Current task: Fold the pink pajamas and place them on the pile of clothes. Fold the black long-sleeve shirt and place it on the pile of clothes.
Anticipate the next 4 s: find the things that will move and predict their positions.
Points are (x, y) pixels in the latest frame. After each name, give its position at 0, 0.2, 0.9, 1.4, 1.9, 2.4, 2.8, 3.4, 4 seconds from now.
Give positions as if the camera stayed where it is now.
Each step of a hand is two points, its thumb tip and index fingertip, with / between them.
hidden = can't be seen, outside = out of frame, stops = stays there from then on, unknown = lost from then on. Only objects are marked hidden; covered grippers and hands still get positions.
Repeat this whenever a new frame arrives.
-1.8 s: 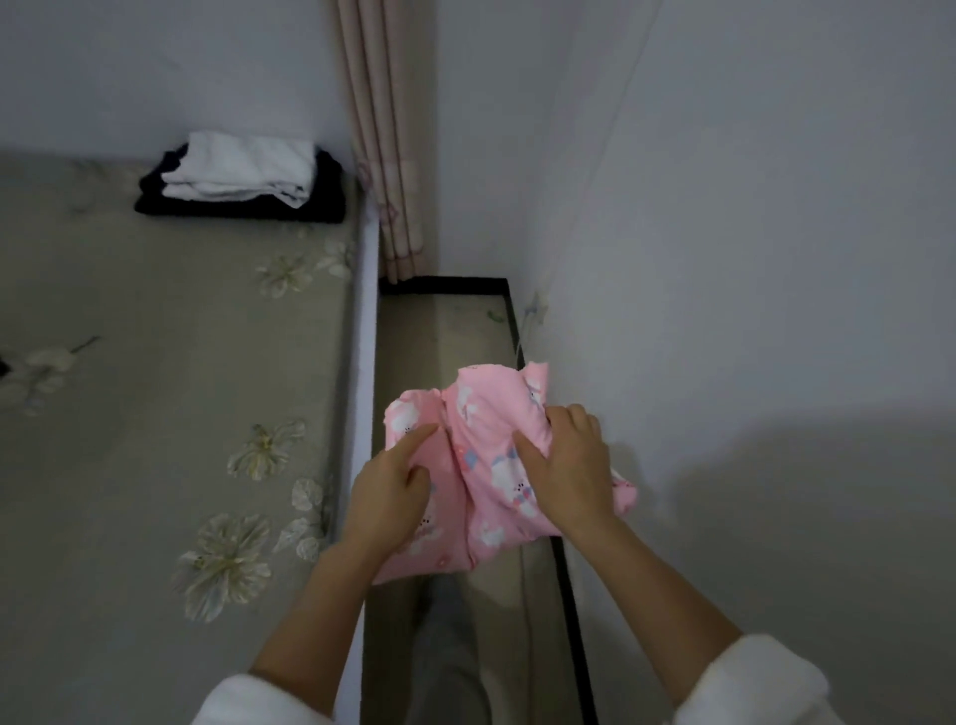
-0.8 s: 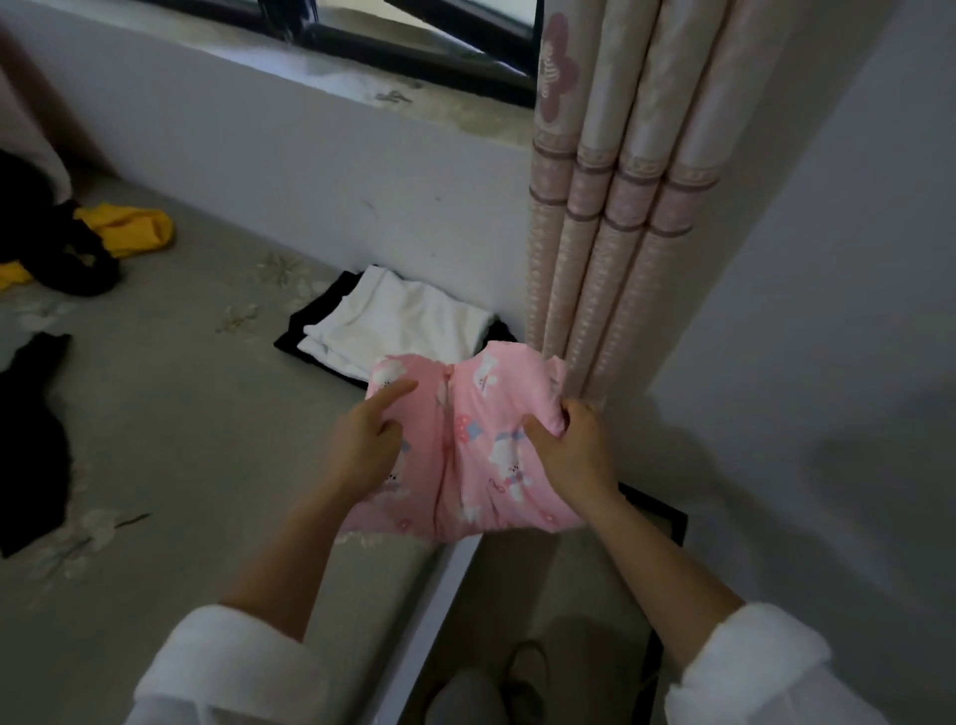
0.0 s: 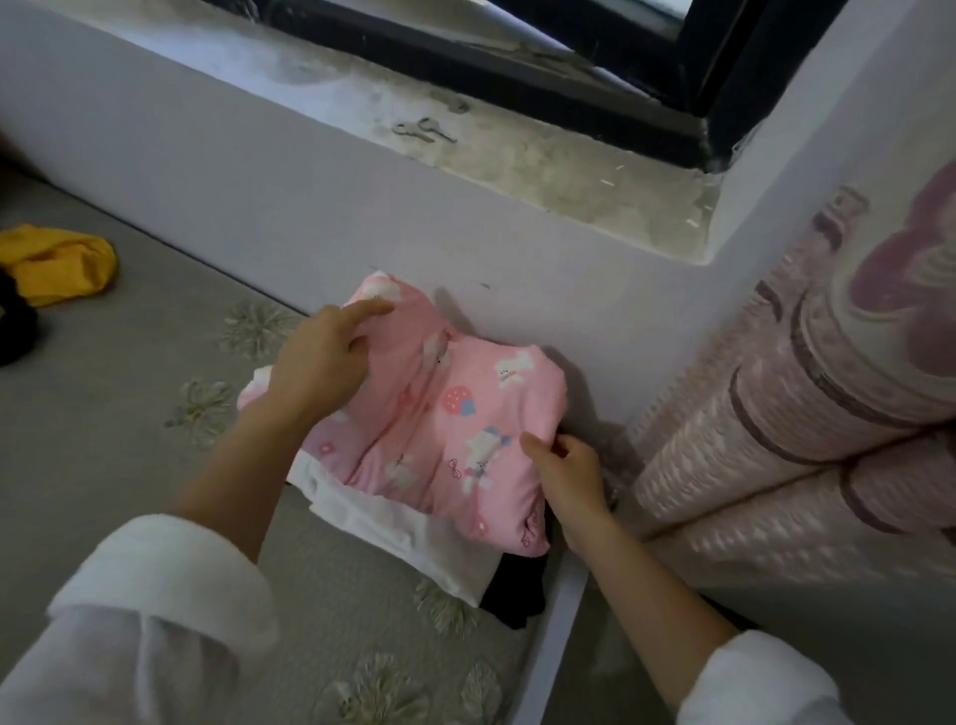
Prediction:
pink patterned pajamas: (426, 419) (434, 441) (432, 426) stops
left hand: (354, 337)/(384, 298) (404, 428)/(394, 390) (375, 540)/(351, 501) outside unknown
right hand: (523, 442)/(525, 443) (511, 476)/(521, 472) (469, 528)/(507, 481) outside unknown

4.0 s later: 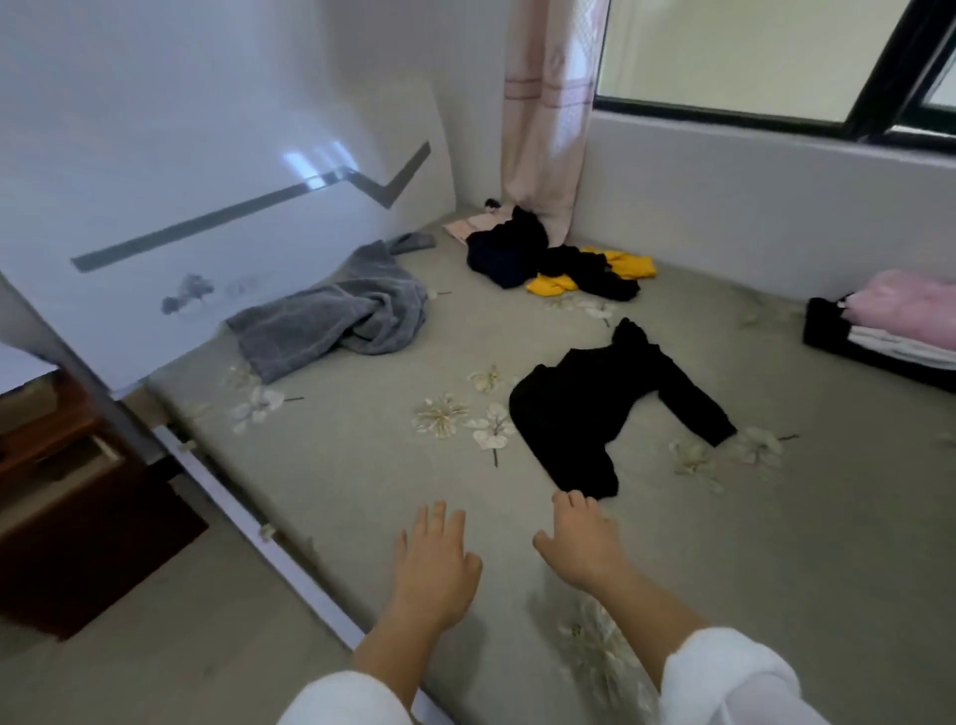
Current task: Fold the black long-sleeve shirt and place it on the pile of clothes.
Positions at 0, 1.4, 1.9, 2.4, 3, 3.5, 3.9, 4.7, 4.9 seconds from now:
black long-sleeve shirt: (590, 401) (589, 450) (586, 522) (541, 546) (588, 594) (557, 546) (542, 558) (536, 576) (531, 581)
left hand: (471, 542)/(459, 500) (505, 471)/(519, 468) (517, 479)/(525, 451) unknown
right hand: (536, 526)/(553, 502) (583, 488)/(582, 483) (610, 530)/(617, 521) (565, 474)/(592, 453) (718, 544)/(719, 550) (766, 540)/(758, 542) (650, 543)/(652, 560) (610, 476)/(628, 456) (612, 495)/(626, 481)

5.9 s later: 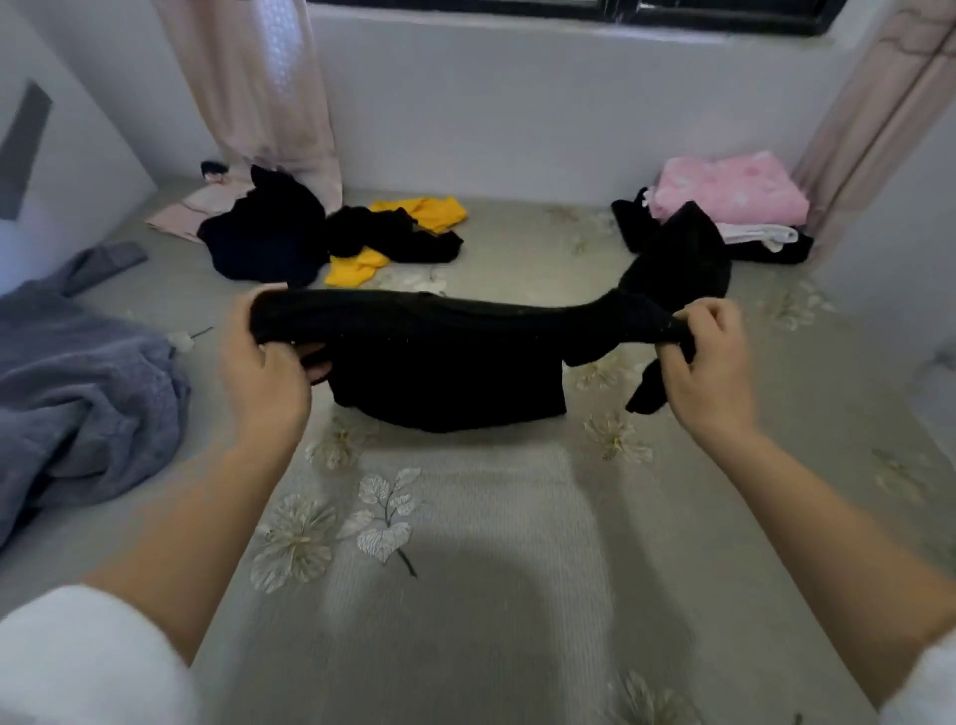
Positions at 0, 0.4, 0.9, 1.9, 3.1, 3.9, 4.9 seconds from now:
black long-sleeve shirt: (463, 359) (456, 516) (463, 578) (443, 570) (488, 570) (513, 568) (462, 546)
left hand: (273, 352)/(294, 289) (302, 668)/(322, 625) (333, 715)/(328, 712) (533, 715)/(514, 634) outside outside/(732, 666) (371, 417)/(350, 427)
right hand: (663, 333)/(667, 335) (616, 627)/(611, 606) (607, 678)/(610, 696) (770, 703)/(781, 716) (825, 663)/(831, 672) (892, 650)/outside (570, 435)/(585, 440)

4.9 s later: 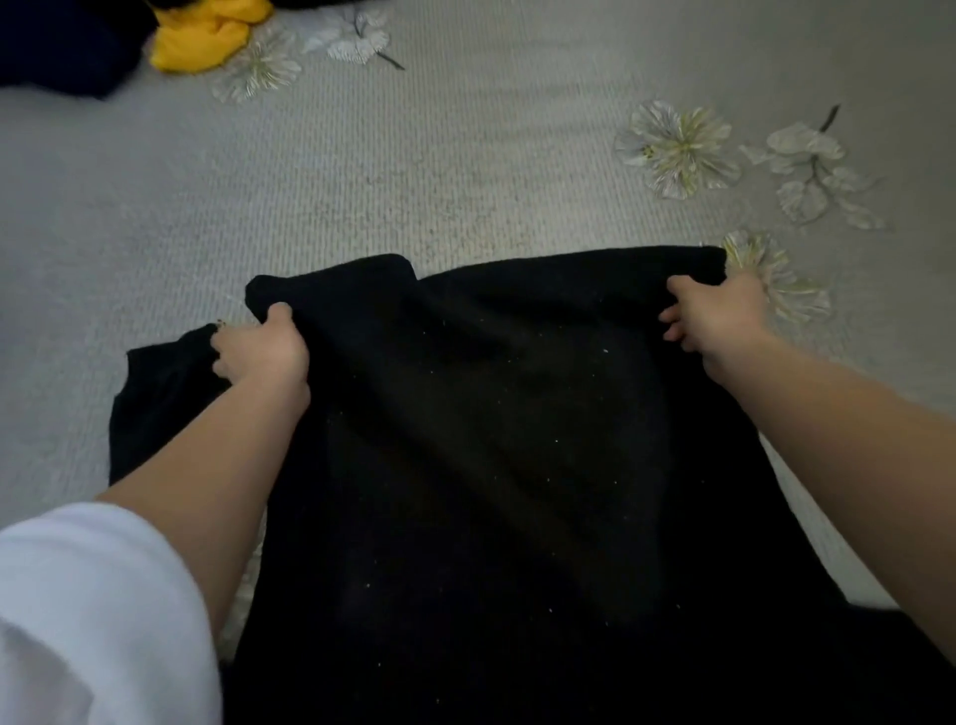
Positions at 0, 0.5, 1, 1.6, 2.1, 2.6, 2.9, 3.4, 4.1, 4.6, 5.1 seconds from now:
black long-sleeve shirt: (500, 523) (502, 479) (514, 484) (413, 527) (419, 541) (245, 642) (304, 604) (316, 610) (527, 577) (519, 597) (543, 570)
left hand: (281, 304)/(252, 330) (364, 314)/(314, 272) (69, 461)/(36, 463) outside (37, 530)/outside outside outside outside (500, 664)/(480, 542) outside/(182, 652) outside/(320, 668)
right hand: (677, 281)/(696, 286) (617, 275)/(666, 223) (337, 500)/(337, 424) (260, 588)/(255, 503) (258, 583)/(255, 501) outside/(79, 692) outside outside/(88, 707) (583, 640)/(588, 599) (507, 471)/(538, 470) (623, 432)/(660, 415)

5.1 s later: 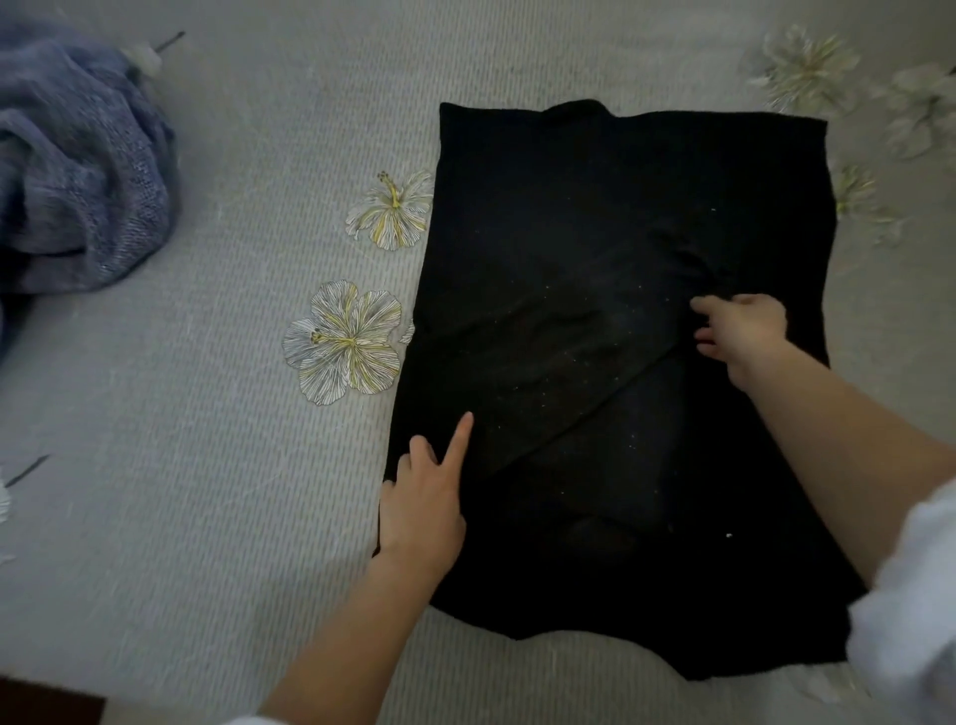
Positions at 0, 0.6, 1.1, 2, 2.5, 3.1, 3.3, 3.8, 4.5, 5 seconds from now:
black long-sleeve shirt: (612, 381) (610, 385) (626, 375) (625, 388) (612, 360) (618, 374) (633, 371) (611, 381) (618, 377) (644, 436)
left hand: (447, 494)/(457, 401) (563, 479)/(549, 409) (906, 584)/(926, 515) (614, 311)/(613, 322) (755, 332)/(759, 296) (626, 255)/(594, 247) (637, 189)/(632, 180) (559, 270)/(506, 220) (477, 565)/(523, 495) (469, 643)/(479, 630)
right hand: (692, 304)/(724, 302) (797, 355)/(807, 343) outside (700, 429)/(698, 369) (769, 453)/(781, 424) (743, 488)/(772, 449) (767, 516)/(787, 482) (728, 518)/(731, 505) (766, 646)/(746, 566) (877, 653)/(915, 656)

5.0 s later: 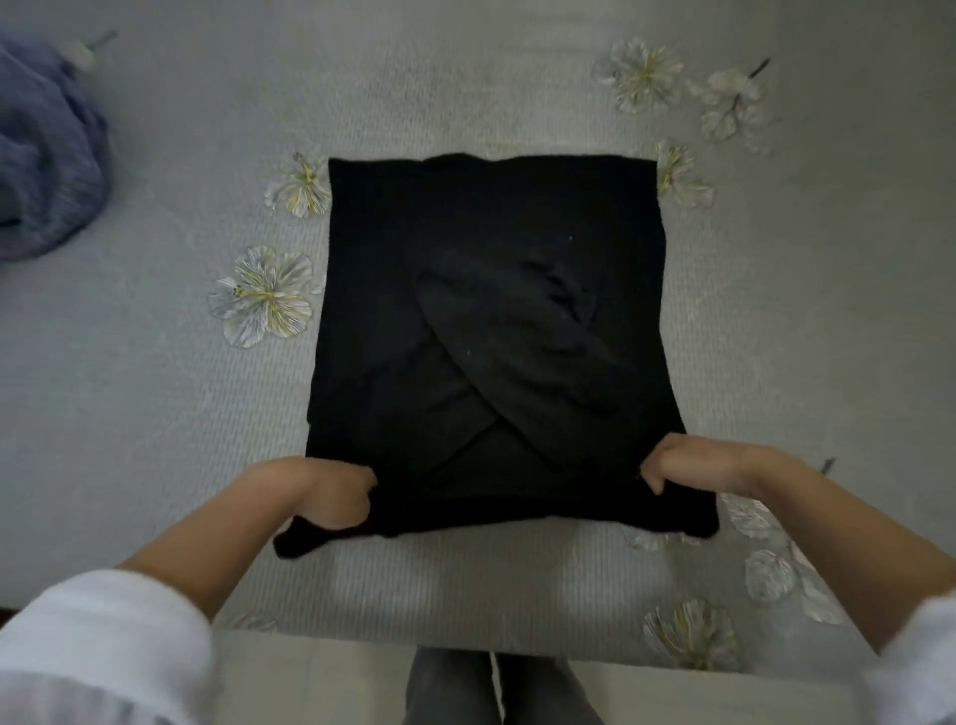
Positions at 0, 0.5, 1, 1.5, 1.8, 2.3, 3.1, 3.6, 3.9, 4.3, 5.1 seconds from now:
black long-sleeve shirt: (493, 344) (494, 329) (502, 290) (494, 284) (494, 284) (496, 291) (385, 266) (388, 295) (402, 300) (423, 302) outside
left hand: (352, 507)/(368, 508) (354, 319)/(361, 329) (372, 159)/(373, 157) (415, 314)/(388, 275) (378, 331)/(340, 296) (325, 368)/(293, 341) (304, 263)/(353, 263) (322, 344)/(320, 319) (336, 319)/(302, 305) (389, 328)/(384, 288) outside
right hand: (657, 488)/(670, 478) (649, 310)/(646, 316) (628, 176)/(631, 168) (592, 308)/(595, 282) (637, 320)/(666, 291) (659, 339)/(669, 357) (362, 263)/(363, 264) (386, 338)/(378, 321) (450, 303)/(478, 288) (439, 320)/(456, 275) outside

